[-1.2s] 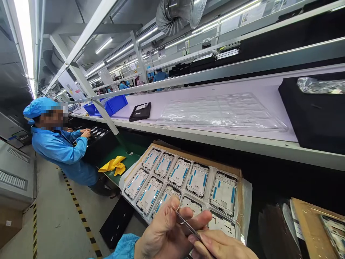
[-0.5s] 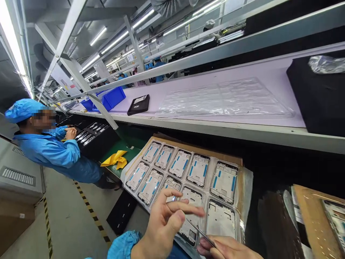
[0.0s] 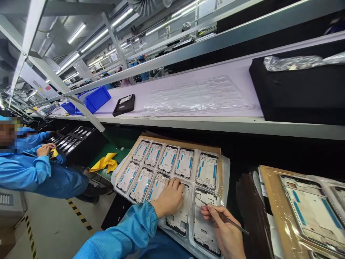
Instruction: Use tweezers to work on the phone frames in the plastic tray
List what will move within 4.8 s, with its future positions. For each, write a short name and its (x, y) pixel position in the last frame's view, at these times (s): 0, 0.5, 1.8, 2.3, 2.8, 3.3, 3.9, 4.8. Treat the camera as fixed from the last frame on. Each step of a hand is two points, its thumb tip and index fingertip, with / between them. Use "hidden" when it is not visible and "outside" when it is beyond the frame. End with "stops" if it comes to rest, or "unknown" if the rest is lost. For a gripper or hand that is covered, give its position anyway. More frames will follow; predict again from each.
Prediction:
metal tweezers: (229, 221) (246, 215) (194, 192) (194, 194) (196, 194) (197, 195) (243, 229) (244, 224)
white phone frame with black rim: (179, 210) (173, 189) (178, 206) stops
left hand: (181, 199)/(182, 185) (179, 201)/(177, 198) (175, 201)/(177, 187) (175, 200)/(178, 186) (177, 199)/(179, 186) (178, 198)/(180, 186) (198, 203)/(201, 191) (197, 194)/(203, 186)
right hand: (204, 213)/(207, 210) (227, 201)/(226, 202) (183, 188)/(183, 192) (184, 189)/(184, 193) (185, 190)/(185, 194) (187, 191)/(187, 194) (225, 211)/(226, 212) (237, 215)/(238, 219)

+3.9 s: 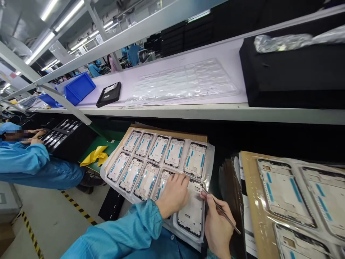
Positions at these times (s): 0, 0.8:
white phone frame with black rim: (192, 209) (185, 206)
left hand: (183, 190)/(186, 179) (181, 183)/(187, 175)
right hand: (207, 196)/(208, 196) (216, 200)/(218, 202)

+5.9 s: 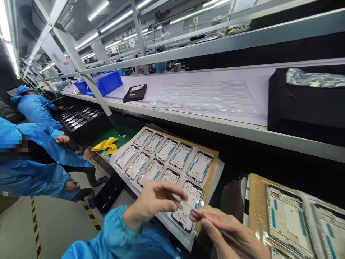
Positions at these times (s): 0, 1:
left hand: (170, 201)/(173, 184) (187, 194)/(188, 183)

